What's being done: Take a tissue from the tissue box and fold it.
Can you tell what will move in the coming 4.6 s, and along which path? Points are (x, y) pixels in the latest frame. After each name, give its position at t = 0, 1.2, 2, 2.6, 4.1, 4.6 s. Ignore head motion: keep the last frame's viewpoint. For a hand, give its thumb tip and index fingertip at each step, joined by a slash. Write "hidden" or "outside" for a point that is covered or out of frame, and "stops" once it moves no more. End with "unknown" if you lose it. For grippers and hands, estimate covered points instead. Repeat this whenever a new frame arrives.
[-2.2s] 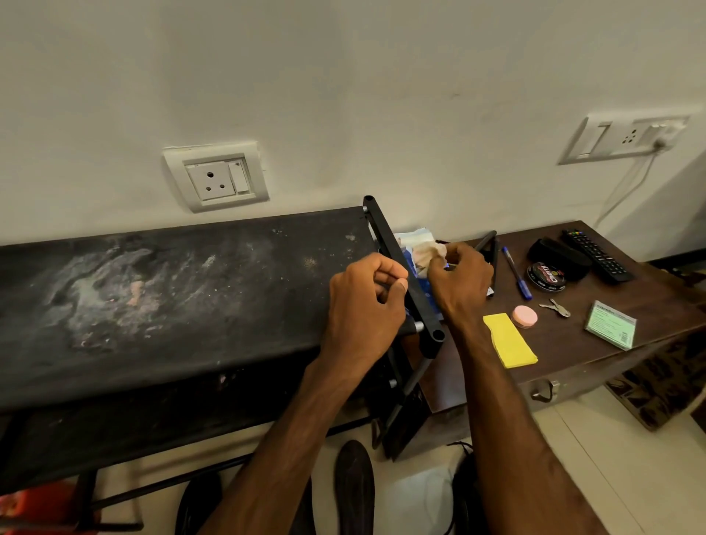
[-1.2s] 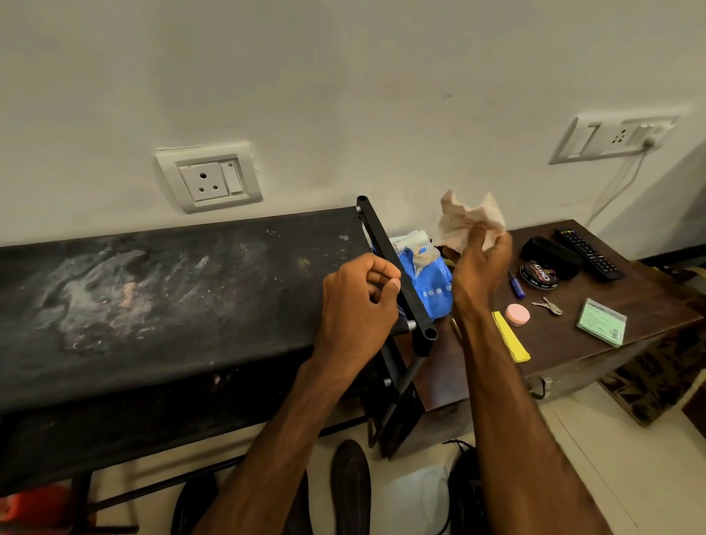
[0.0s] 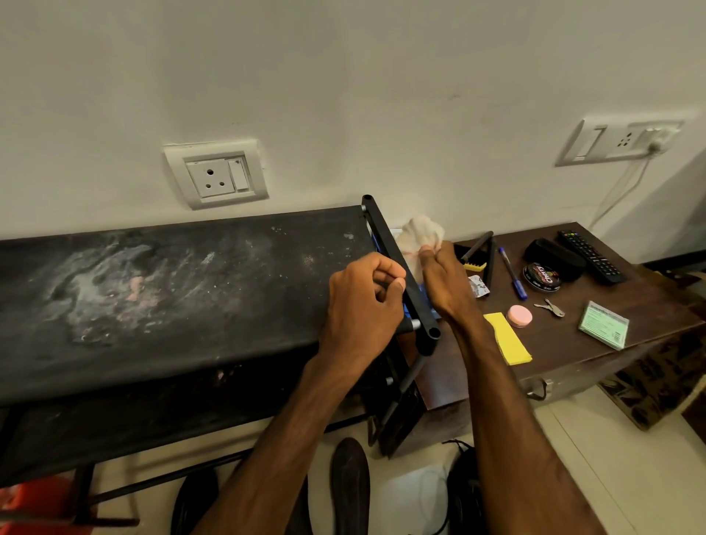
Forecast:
white tissue: (420, 238) (414, 262) (363, 443) (342, 503) (362, 471) (364, 485)
left hand: (400, 277)/(403, 275) (395, 199)/(388, 205) (320, 415)/(327, 403) (325, 513)/(316, 463) (255, 470)/(254, 439) (329, 483)/(317, 456)
right hand: (429, 243)/(426, 252) (410, 254)/(414, 250) (386, 445)/(360, 395) (350, 498)/(351, 484) (385, 467)/(384, 441) (375, 472)/(381, 447)

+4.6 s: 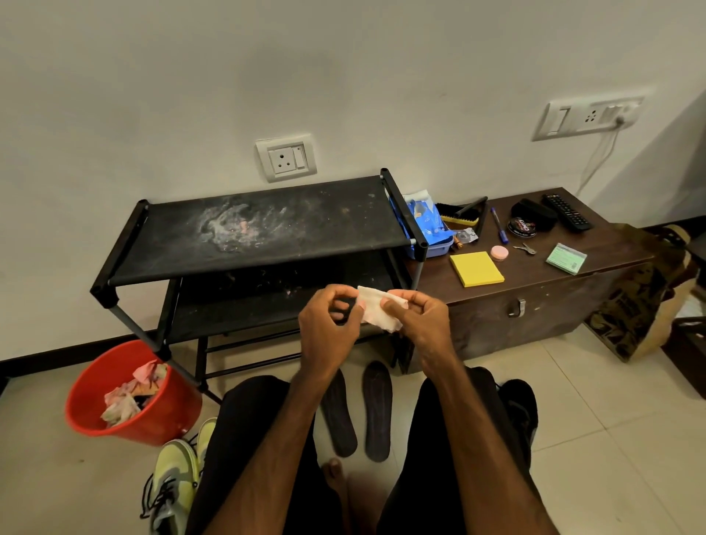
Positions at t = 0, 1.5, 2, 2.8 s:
left hand: (362, 304)/(355, 292) (368, 299)/(372, 295) (364, 298)/(361, 292) (352, 297)/(356, 290)
right hand: (386, 304)/(389, 295) (385, 300)/(381, 290) (387, 293)/(395, 283) (369, 310)/(373, 295)

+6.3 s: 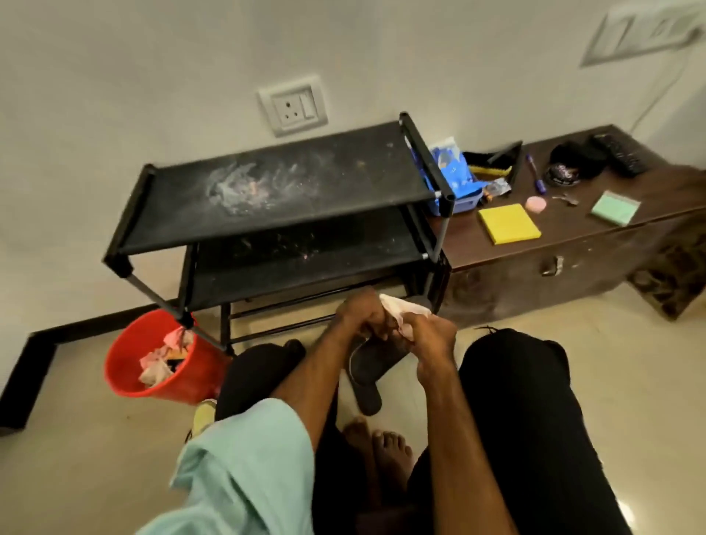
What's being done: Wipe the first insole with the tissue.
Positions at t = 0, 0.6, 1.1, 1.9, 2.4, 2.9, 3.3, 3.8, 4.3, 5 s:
white tissue: (403, 310) (347, 204) (363, 162) (302, 142) (316, 141) (316, 155) (295, 158) (314, 158) (288, 178) (279, 195)
dark grey insole: (383, 347) (324, 179) (356, 168) (324, 175) (345, 185) (345, 185) (345, 185) (338, 185) (354, 183) (355, 182)
left hand: (381, 337)/(374, 327) (307, 221)/(307, 207) (301, 116)/(279, 117) (277, 175)/(260, 155) (292, 142)/(290, 131) (298, 142)/(298, 140) (279, 148)/(277, 144) (308, 203)/(276, 160) (304, 209)/(285, 177) (304, 211)/(274, 175)
right hand: (401, 321)/(402, 312) (355, 196)/(351, 184) (365, 152)/(360, 151) (311, 144)/(302, 127) (316, 138)/(317, 131) (316, 144)/(311, 143) (291, 145)/(293, 145) (314, 157)/(304, 150) (283, 177)/(275, 176) (280, 194)/(272, 195)

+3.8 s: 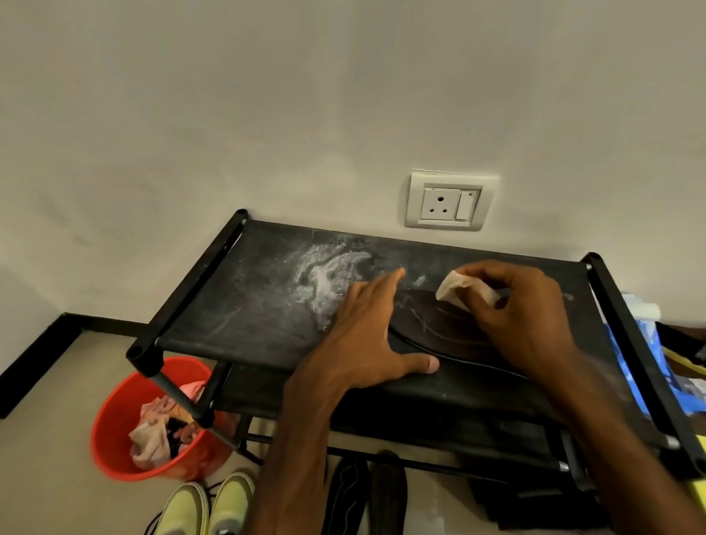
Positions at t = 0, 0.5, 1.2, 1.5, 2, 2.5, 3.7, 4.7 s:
white tissue: (466, 289) (417, 305) (396, 325) (415, 308) (397, 326) (400, 313) (422, 311) (423, 333)
dark grey insole: (488, 342) (516, 351) (520, 351) (534, 355) (521, 353) (525, 350) (537, 346) (507, 348)
left hand: (438, 362)/(407, 268) (429, 367)/(410, 297) (427, 370)/(393, 283) (427, 368)/(387, 277) (423, 367)/(380, 272) (427, 367)/(383, 273) (427, 366)/(388, 282) (427, 367)/(393, 286)
right hand: (465, 287)/(454, 272) (410, 302)/(399, 295) (398, 327)/(383, 318) (417, 311)/(405, 300) (399, 328)/(383, 320) (409, 314)/(391, 303) (432, 312)/(409, 303) (432, 327)/(404, 325)

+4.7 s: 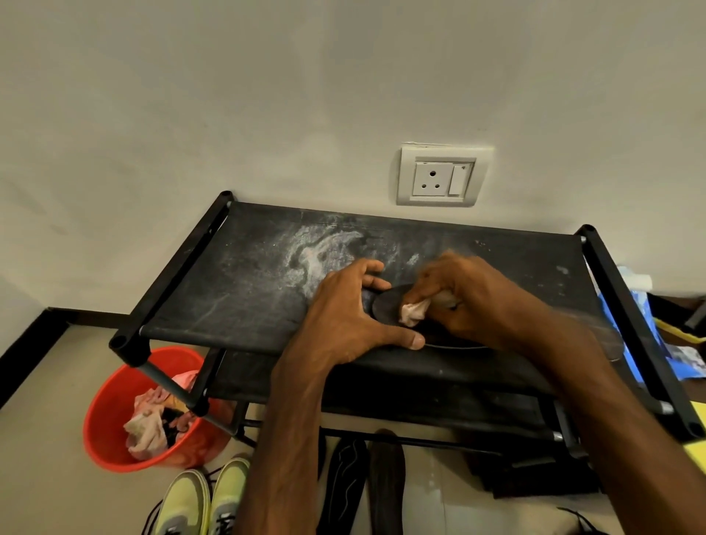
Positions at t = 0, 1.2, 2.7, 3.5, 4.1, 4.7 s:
white tissue: (417, 311) (407, 285) (441, 312) (420, 291) (421, 299) (416, 288)
dark grey insole: (502, 322) (523, 322) (488, 331) (532, 324) (514, 325) (524, 323)
left hand: (422, 345)/(385, 265) (424, 341)/(384, 264) (424, 342)/(386, 267) (424, 341)/(404, 281) (426, 342)/(400, 281) (431, 342)/(407, 285)
right hand: (426, 305)/(397, 304) (415, 280)/(399, 277) (440, 312)/(415, 314) (415, 292)/(401, 279) (424, 300)/(393, 292) (414, 291)/(396, 280)

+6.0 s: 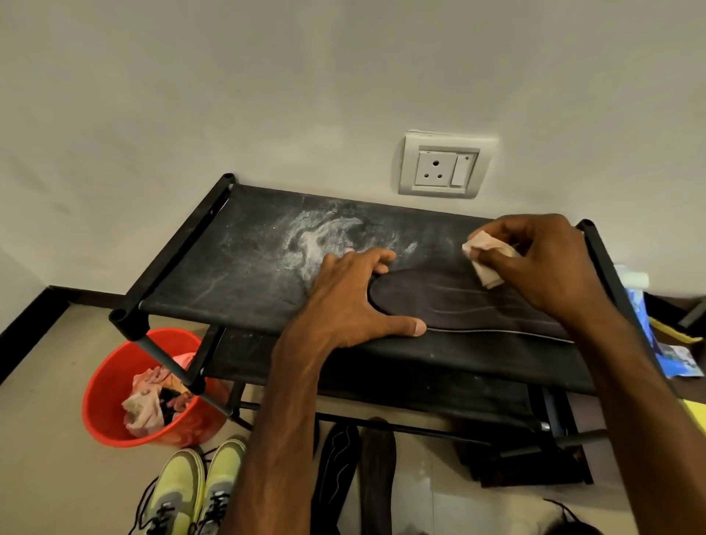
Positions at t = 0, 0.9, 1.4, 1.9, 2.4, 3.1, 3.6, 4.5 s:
white tissue: (489, 257) (485, 297) (459, 310) (471, 304) (480, 301) (475, 306) (473, 309) (440, 280)
dark grey insole: (491, 306) (458, 262) (459, 263) (457, 268) (462, 267) (466, 264) (469, 262) (493, 249)
left hand: (424, 327)/(396, 254) (469, 312)/(397, 267) (459, 314)/(408, 249) (465, 322)/(408, 258) (464, 321)/(407, 259) (464, 323)/(409, 264) (466, 327)/(407, 266) (449, 325)/(406, 274)
right hand: (471, 247)/(473, 240) (478, 299)/(466, 286) (438, 315)/(431, 300) (458, 297)/(458, 305) (471, 295)/(478, 310) (448, 303)/(440, 309) (442, 313)/(434, 314) (420, 273)/(414, 276)

